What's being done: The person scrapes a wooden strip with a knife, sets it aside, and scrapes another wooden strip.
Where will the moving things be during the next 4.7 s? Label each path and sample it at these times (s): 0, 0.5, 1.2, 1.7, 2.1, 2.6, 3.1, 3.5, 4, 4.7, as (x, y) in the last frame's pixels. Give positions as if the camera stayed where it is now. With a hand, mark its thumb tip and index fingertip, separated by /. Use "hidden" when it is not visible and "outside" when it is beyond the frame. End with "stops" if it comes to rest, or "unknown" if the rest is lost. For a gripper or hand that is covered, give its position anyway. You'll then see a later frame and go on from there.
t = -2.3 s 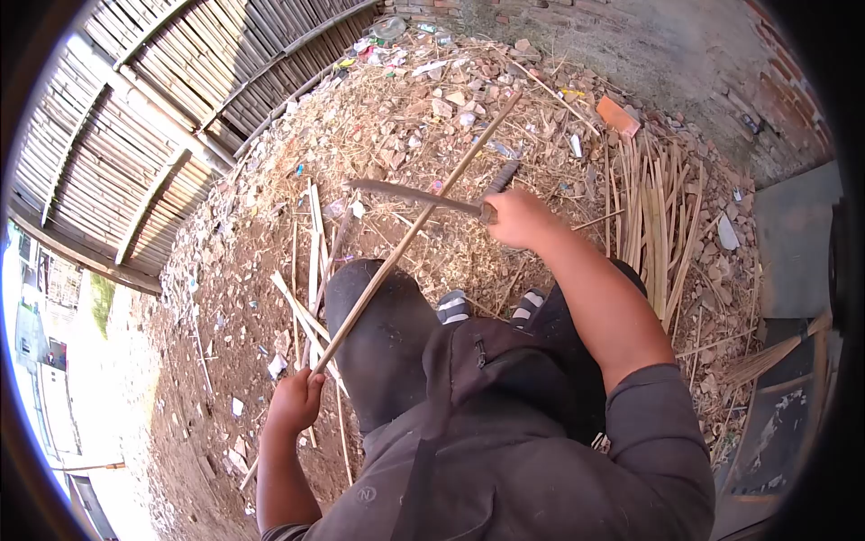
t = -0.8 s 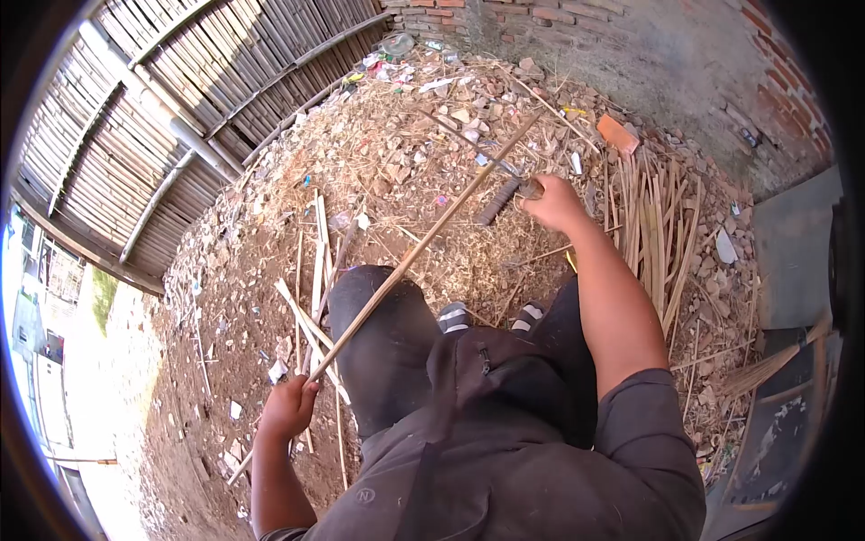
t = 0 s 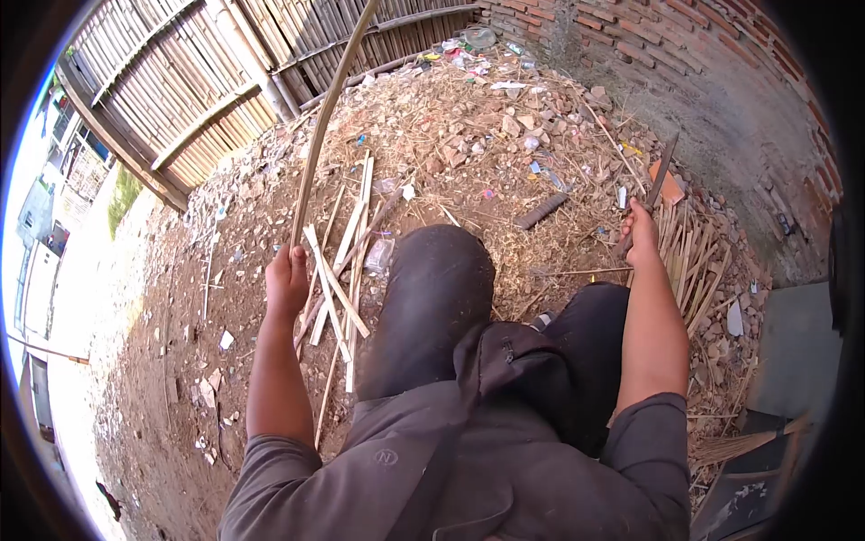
long machete knife: (653, 193) (635, 179) (620, 163) (644, 185) (655, 186) (671, 324) (664, 366) (678, 342) (672, 335) (722, 295)
long bamboo strip: (311, 160) (336, 123) (395, 159) (327, 292) (339, 269) hidden hidden hidden hidden hidden
long bamboo strip: hidden hidden hidden hidden hidden (668, 315) (668, 315) (668, 315) (671, 306) (689, 269)
left hand: (299, 245)/(298, 261) (338, 196)/(335, 205) (350, 236)/(355, 256) (321, 331)/(309, 333) (333, 290)/(321, 287) (342, 319)/(341, 322) (369, 326)/(365, 329) (373, 327)/(368, 329) (359, 312)/(355, 312) (476, 186)/(473, 169)
right hand: (631, 197)/(632, 216) (616, 196)/(620, 213) (608, 200)/(613, 207) (628, 214)/(629, 224) (634, 211)/(637, 222) (652, 361)/(659, 362) (642, 397)/(651, 397) (658, 366)/(661, 365) (654, 364)/(661, 362) (698, 346)/(701, 342)

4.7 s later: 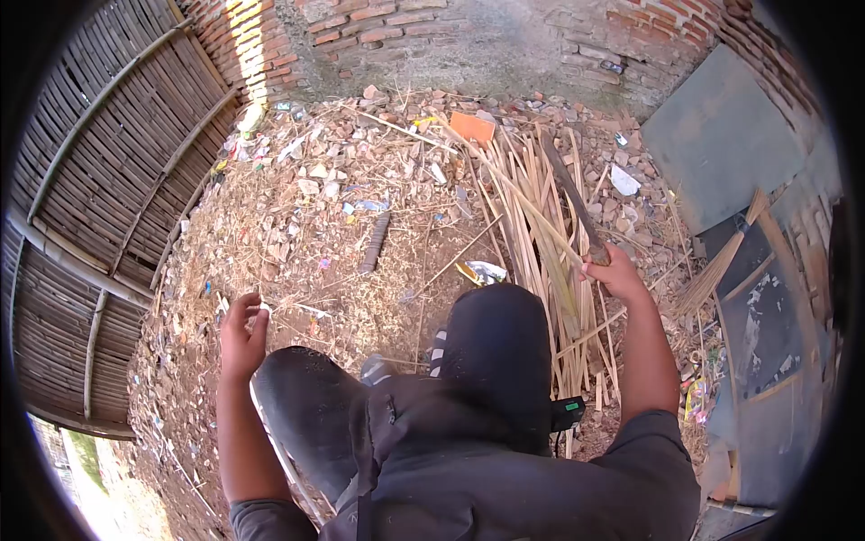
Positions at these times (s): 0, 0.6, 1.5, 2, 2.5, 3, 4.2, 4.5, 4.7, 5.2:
long machete knife: (574, 200) (484, 142) (278, 317) (269, 365) (275, 346) (274, 339) (277, 329) (299, 261) (290, 330) (310, 250)
long bamboo strip: (524, 203) (343, 294) (286, 354) (283, 367) (281, 363) (284, 360) stops
left hand: (264, 312)/(256, 297) (235, 315)/(224, 294) (278, 436)/(282, 449) (277, 436)/(282, 450) (278, 433)/(282, 447) (279, 433)/(283, 447) (277, 442)/(284, 458) (277, 444)/(283, 460) (282, 446)/(291, 466) (280, 447)/(290, 468)
right hand: (584, 265)/(586, 258) (527, 261)/(525, 247) (335, 325)/(336, 312) (322, 347)/(320, 339) (326, 329)/(324, 324) (333, 330)/(330, 323) (338, 322)/(335, 314) (349, 284)/(347, 274) (342, 311)/(338, 300) (355, 277)/(356, 269)

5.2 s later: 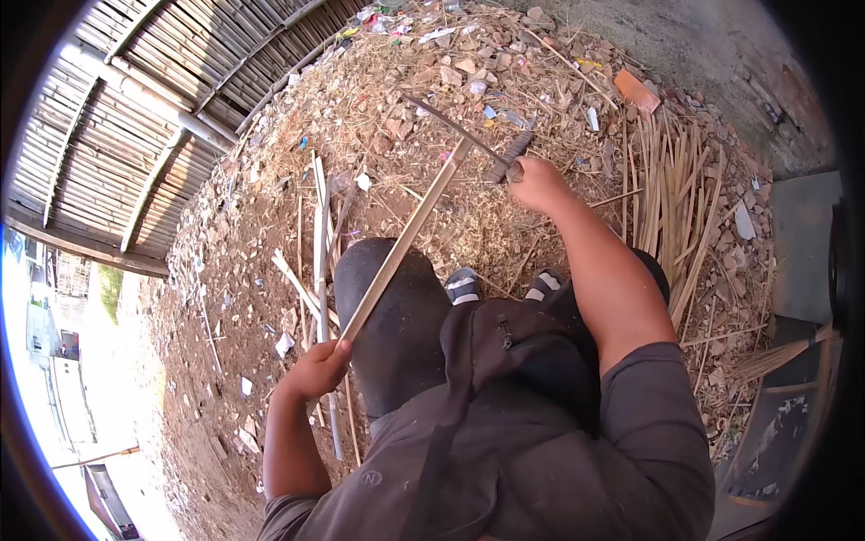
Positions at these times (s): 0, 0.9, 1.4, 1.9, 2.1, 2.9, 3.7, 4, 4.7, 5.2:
long machete knife: (466, 135) (532, 98) (513, 89) (551, 78) (560, 74) (516, 72) (410, 199) (449, 172) (429, 186) (439, 183)
long bamboo strip: (400, 249) (389, 233) (224, 69) (335, 63) (348, 81) (384, 230) (397, 256) (409, 262) (403, 256) (404, 253)
left hand: (348, 341)/(348, 367) (340, 337)/(343, 362) (319, 121)/(362, 117) (428, 101)/(454, 98) (450, 106)/(437, 95) (262, 319)/(249, 315) (351, 350)/(341, 362) (346, 348)/(327, 359) stops
right hand: (508, 184)/(510, 175) (520, 154)/(526, 158) (499, 153)/(504, 153) (519, 166)/(522, 159) (533, 161)/(540, 152) (535, 150)/(542, 142) (480, 225)/(480, 214) (504, 204)/(506, 196) (493, 214)/(491, 206) (503, 216)/(502, 203)

